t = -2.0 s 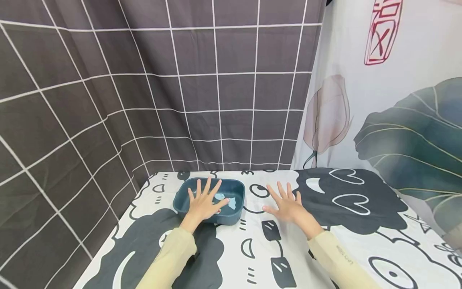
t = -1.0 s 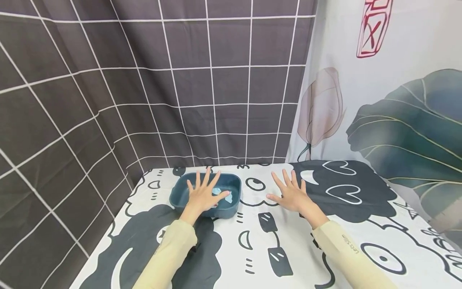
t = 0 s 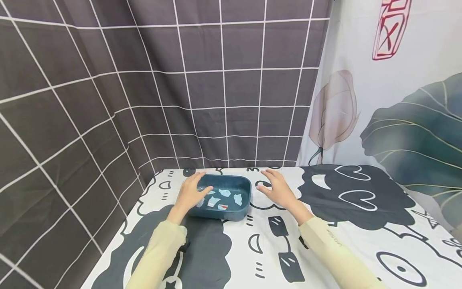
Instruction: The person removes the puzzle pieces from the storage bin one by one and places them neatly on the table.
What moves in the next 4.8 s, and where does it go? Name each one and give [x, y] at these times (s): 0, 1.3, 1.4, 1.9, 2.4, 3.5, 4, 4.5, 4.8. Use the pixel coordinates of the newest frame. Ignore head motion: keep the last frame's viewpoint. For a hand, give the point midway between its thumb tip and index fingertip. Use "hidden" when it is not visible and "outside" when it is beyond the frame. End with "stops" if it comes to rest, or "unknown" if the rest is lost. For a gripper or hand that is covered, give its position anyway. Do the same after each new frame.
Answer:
light blue puzzle piece with red stripe: [222, 207] [222, 207] [222, 207] [222, 207] [221, 208] [228, 192] [251, 186] [259, 196] [261, 211]
left hand: [210, 180] [187, 195] stops
right hand: [263, 179] [222, 201] [222, 203] [224, 208] [226, 210] [229, 197] [253, 190] [265, 199] [266, 205]

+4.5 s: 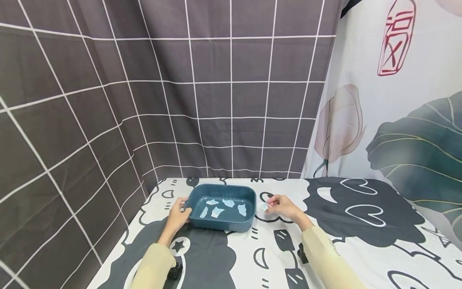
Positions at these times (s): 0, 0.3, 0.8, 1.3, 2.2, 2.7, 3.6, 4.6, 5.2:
light blue puzzle piece with red stripe: [265, 207] [266, 222] stops
squarish light blue puzzle piece: [217, 212] [217, 212] [217, 212] [217, 212] [217, 212] [217, 212] [216, 211] [240, 194] [270, 199]
right hand: [270, 210] [272, 217] [268, 209] [244, 199] [219, 212] [219, 212] [218, 213] [243, 197] [273, 203]

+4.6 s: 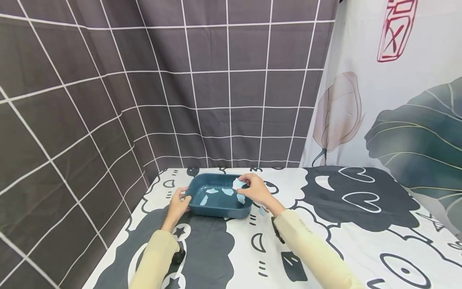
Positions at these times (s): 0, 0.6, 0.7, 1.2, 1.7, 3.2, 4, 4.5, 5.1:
squarish light blue puzzle piece: [238, 184] [268, 189] [270, 191] [280, 201] [280, 206] stops
right hand: [241, 187] [270, 193] [273, 195] [282, 204] [280, 202] [215, 197] [205, 203] [205, 206] [207, 203]

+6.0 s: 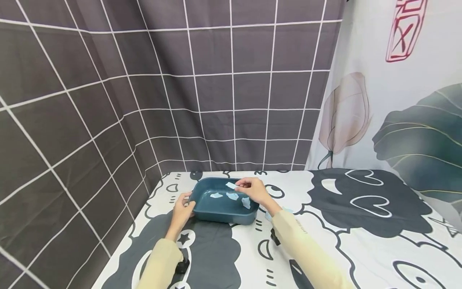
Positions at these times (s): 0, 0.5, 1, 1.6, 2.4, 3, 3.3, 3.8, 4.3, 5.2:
narrow light blue puzzle piece: [232, 185] [273, 187] [297, 205] [301, 215] stops
right hand: [239, 189] [280, 190] [306, 209] [308, 217] [275, 196] [245, 194] [242, 197] [244, 201] [242, 202] [237, 204]

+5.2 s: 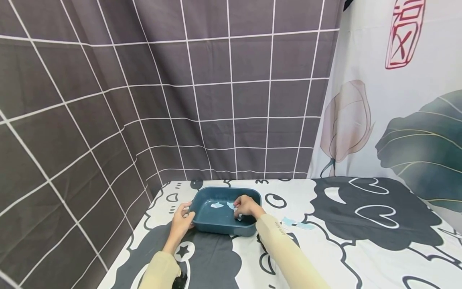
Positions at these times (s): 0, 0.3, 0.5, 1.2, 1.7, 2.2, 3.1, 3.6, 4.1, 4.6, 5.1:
broad jagged light blue puzzle piece: [238, 214] [234, 211] [236, 209] [277, 202] [306, 214] [319, 223] [322, 227] stops
right hand: [238, 214] [235, 211] [236, 207] [274, 199] [305, 209] [319, 218] [319, 213] [287, 200] [250, 196] [235, 204] [235, 202]

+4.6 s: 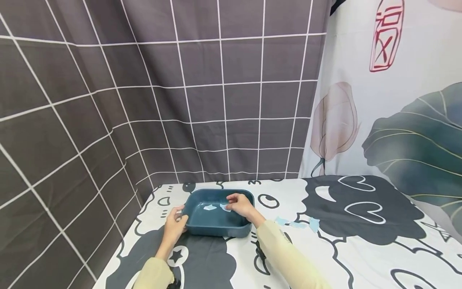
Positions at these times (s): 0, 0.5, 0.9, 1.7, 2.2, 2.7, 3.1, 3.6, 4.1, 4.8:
oval jagged light blue puzzle piece: [225, 207] [226, 207] [224, 207] [222, 212] [216, 209] [235, 200] [255, 204] [289, 206] [315, 208] [327, 218]
right hand: [229, 205] [228, 204] [226, 206] [225, 216] [217, 212] [236, 204] [258, 206] [292, 208] [318, 211] [326, 213]

